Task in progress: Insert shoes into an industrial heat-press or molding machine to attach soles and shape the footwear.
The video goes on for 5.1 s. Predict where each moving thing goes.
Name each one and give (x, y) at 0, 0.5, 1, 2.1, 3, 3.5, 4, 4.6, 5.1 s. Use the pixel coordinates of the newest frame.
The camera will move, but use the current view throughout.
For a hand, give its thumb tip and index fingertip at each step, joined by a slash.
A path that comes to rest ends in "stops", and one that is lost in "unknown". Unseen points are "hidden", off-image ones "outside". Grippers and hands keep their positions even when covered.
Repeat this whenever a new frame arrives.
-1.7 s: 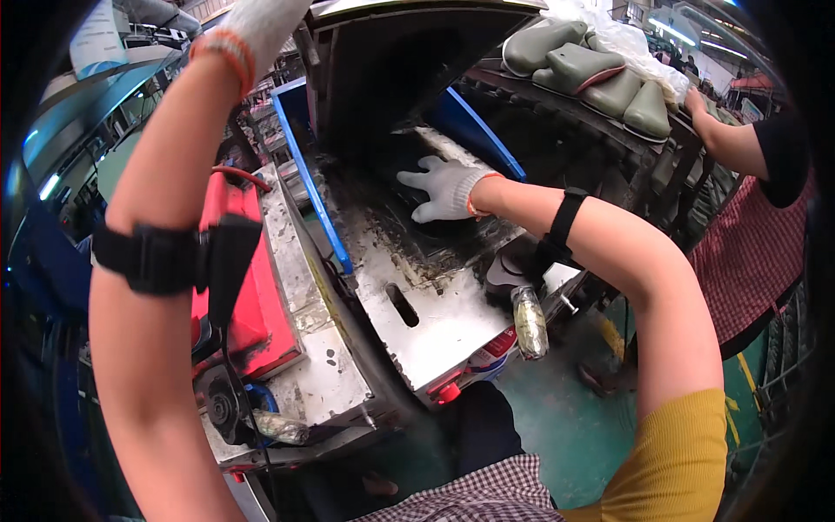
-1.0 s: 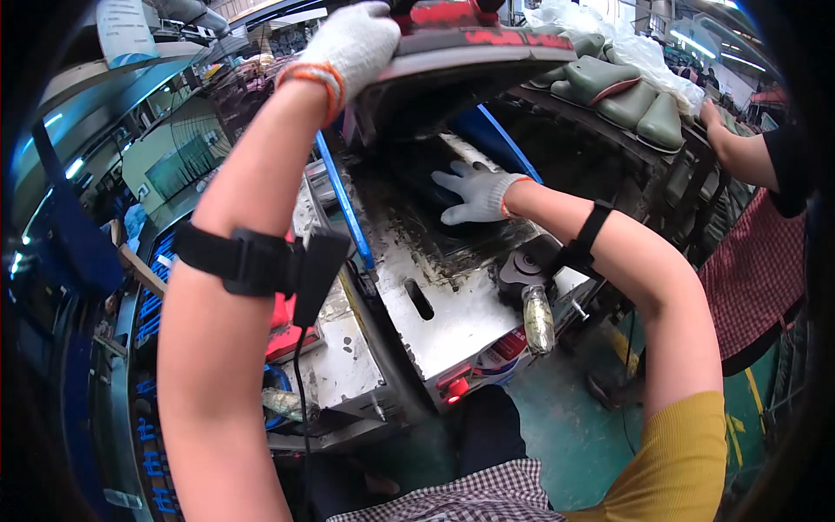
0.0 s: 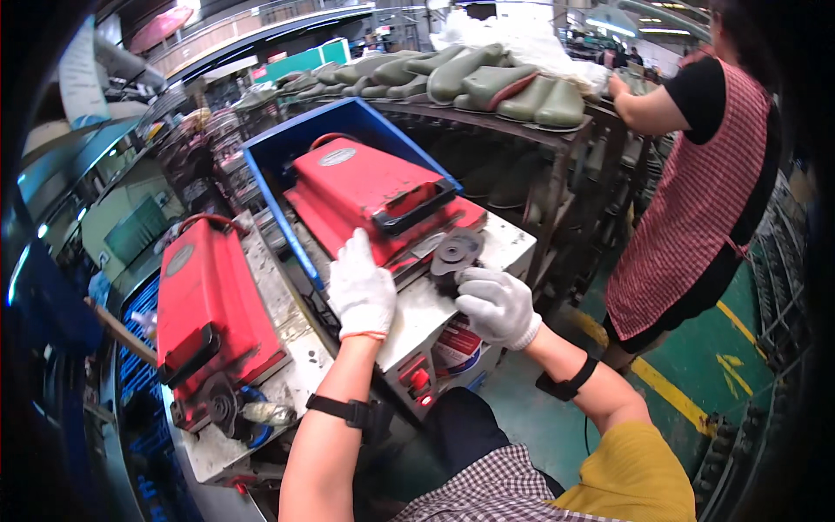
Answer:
red press lid with black handle: (372, 189) (357, 192) (364, 195) stops
black cam latch with taped handle: (459, 258) (473, 241) stops
left hand: (376, 271)/(355, 233) (374, 270)/(352, 233) (205, 356)/(193, 344) (220, 336)/(202, 350) stops
right hand: (469, 307)/(460, 301) (438, 216)/(432, 198) (382, 209)/(392, 217) (387, 209)/(391, 209) stops

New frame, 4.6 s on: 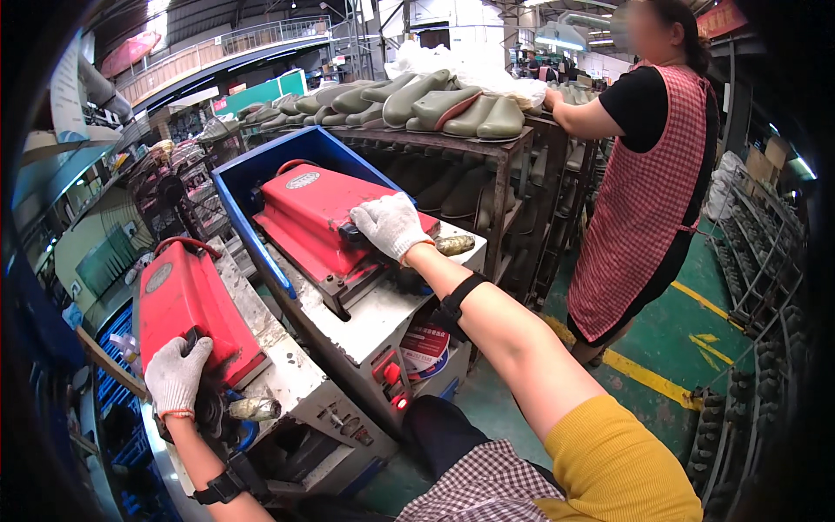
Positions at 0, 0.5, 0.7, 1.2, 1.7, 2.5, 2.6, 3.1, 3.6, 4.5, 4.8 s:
black shoe on green last: hidden hidden hidden hidden hidden hidden hidden hidden hidden (195, 311) (288, 358)
red press lid with black handle: (189, 307) (191, 307) (191, 305) (191, 308) (190, 309) (185, 312) (182, 315) (178, 320) (180, 313) (119, 255) (115, 259)
left hand: (206, 341)/(187, 359) (206, 342)/(188, 358) (205, 341)/(187, 359) (207, 343)/(188, 356) (207, 343)/(189, 357) (207, 349)/(195, 354) (205, 350)/(199, 365) (213, 345)/(204, 367) (166, 320)/(158, 313) (95, 306)/(71, 270) (147, 406)/(145, 367)
right hand: (357, 219)/(362, 223) (356, 218)/(360, 219) (358, 215)/(364, 221) (358, 217)/(361, 219) (358, 217)/(362, 221) (364, 218)/(370, 222) (357, 210)/(362, 208) (240, 459)/(222, 426) (229, 448)/(210, 437) (189, 284)/(195, 297) (376, 340)/(327, 332)

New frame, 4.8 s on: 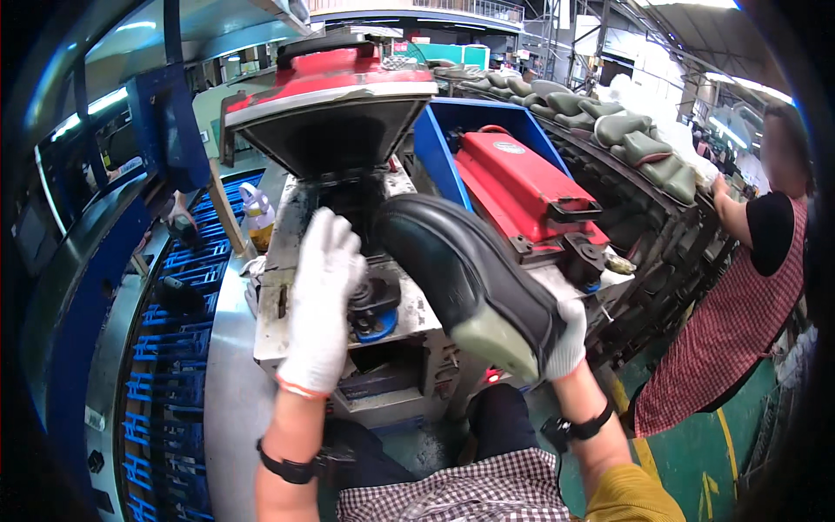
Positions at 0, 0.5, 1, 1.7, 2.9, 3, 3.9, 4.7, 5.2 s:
black shoe on green last: (470, 281) (516, 380) (475, 380) (191, 378) hidden hidden hidden hidden hidden
black shoe on green last: hidden hidden hidden hidden hidden hidden (257, 270) (342, 200) hidden
red press lid with black handle: (333, 111) (333, 111) (333, 111) (333, 111) (333, 111) (333, 111) (333, 111) (327, 110) (358, 184)
left hand: (329, 246)/(326, 214) (521, 374)/(482, 318) (438, 362)/(372, 311) (184, 383)/(189, 374) unknown
right hand: (564, 300)/(513, 277) (560, 398)/(506, 383) (536, 391)/(493, 381) (437, 303)/(429, 289) (416, 323)/(410, 309) (415, 324)/(410, 310) (272, 255)/(277, 231) (313, 235)/(339, 204) (399, 338)/(378, 335)

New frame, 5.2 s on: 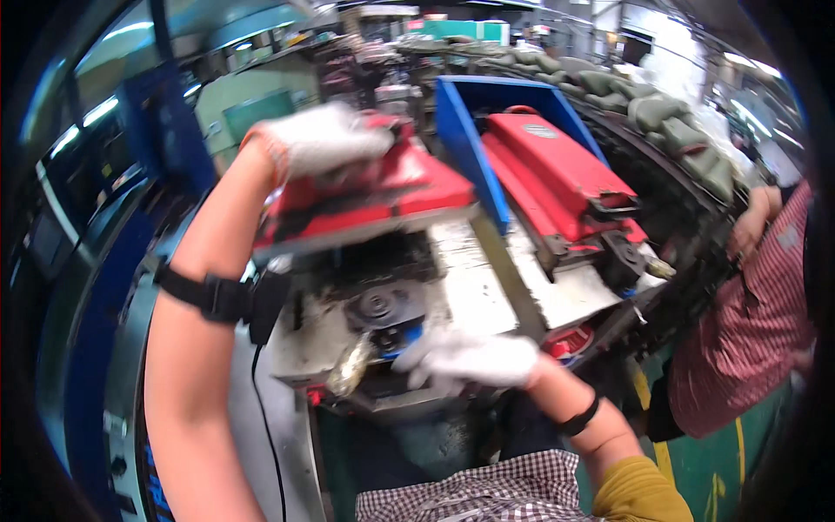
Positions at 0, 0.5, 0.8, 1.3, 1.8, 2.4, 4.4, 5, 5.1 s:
red press lid with black handle: (558, 170) (558, 170) (558, 170) (558, 170) (544, 167) (537, 170) (539, 167) (578, 132) (582, 102)
red press lid with black handle: (365, 183) (372, 201) (373, 200) (379, 197) (366, 200) stops
black cam latch with taped handle: (629, 258) (629, 258) (629, 258) (609, 253) (605, 253) (606, 251) (618, 253) (629, 265) (629, 265)
black cam latch with taped handle: (380, 311) (357, 312) (375, 308) stops
left hand: (390, 144)/(358, 166) (388, 253)/(365, 267) (388, 254)/(367, 266) (372, 189)/(369, 197) (593, 233)/(601, 198) (590, 225)/(592, 205) (593, 222)/(594, 203) (595, 179)/(596, 142) (590, 140)/(586, 102)
right hand: (418, 362)/(395, 353) (342, 359)/(304, 365) (462, 324)/(435, 320) (630, 240)/(626, 251) (628, 239)/(625, 248) (627, 235)/(623, 244) (633, 257)/(634, 260) (618, 231)/(618, 214) (582, 211)/(585, 185)

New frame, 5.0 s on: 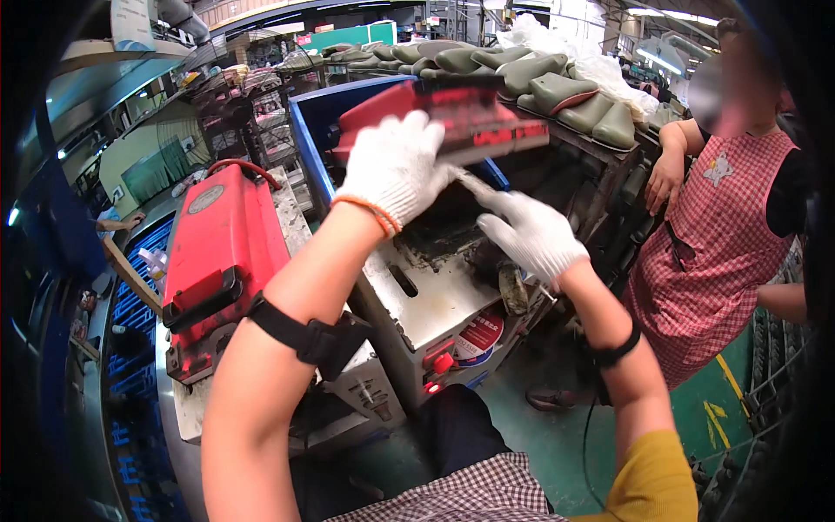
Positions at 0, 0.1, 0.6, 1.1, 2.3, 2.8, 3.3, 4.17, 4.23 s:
black shoe on green last: (444, 211) (444, 211) (412, 170) (452, 413) (182, 468) (146, 435) hidden hidden hidden
red press lid with black handle: (444, 117) (442, 84) (424, 60) (413, 73) stops
left hand: (441, 171)/(437, 128) (425, 129)/(413, 86) (392, 52)/outside (378, 298)/(367, 229) (215, 513)/(212, 481) (129, 422)/(135, 423) (119, 375)/(105, 351) (236, 301)/(217, 305) (238, 303)/(218, 305)
right hand: (486, 222)/(487, 201) (446, 207)/(451, 175) (418, 162)/(422, 169) (536, 383)/(484, 357) (306, 494)/(284, 430) (453, 339)/(445, 316) (272, 376)/(261, 339) (256, 378)/(244, 342) (256, 378)/(244, 341)

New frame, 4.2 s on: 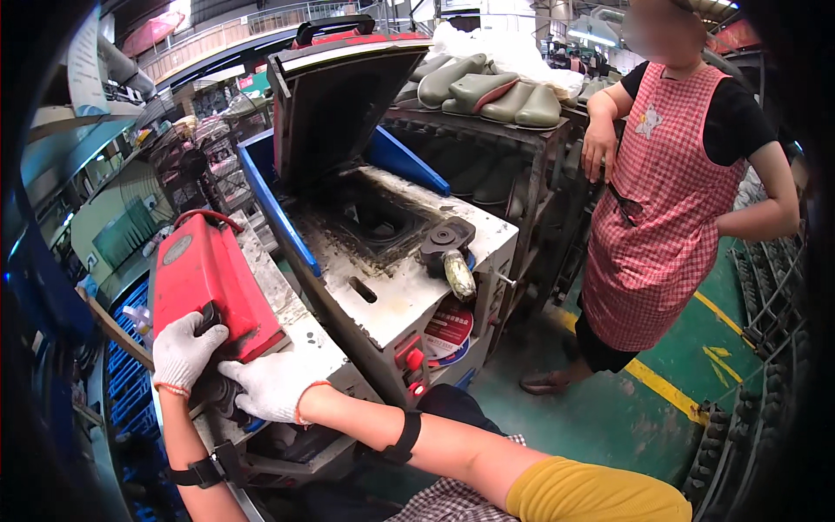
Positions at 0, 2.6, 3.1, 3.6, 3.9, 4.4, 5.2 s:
black shoe on green last: hidden hidden (242, 306) (347, 207) (351, 208) (369, 205) (351, 227)
red press lid with black handle: (350, 98) (350, 98) (350, 98) (350, 98) (318, 112) (344, 110) (377, 138)
red press lid with black handle: (209, 284) (259, 255) stops
black cam latch with taped handle: (228, 391) (223, 390) (234, 376) (250, 357) (250, 357) (250, 357) hidden
left hand: (221, 332)/(204, 338) outside (243, 383)/(222, 324) (252, 114)/(218, 88) (313, 35)/(302, 29) (345, 60)/(336, 68) (362, 103)/(350, 94)
right hand: (248, 397)/(231, 367) (239, 391)/(223, 361) (283, 356)/(271, 287) (348, 222)/(344, 198) (350, 235)/(346, 209) (391, 233)/(385, 211) (367, 239)/(340, 216)

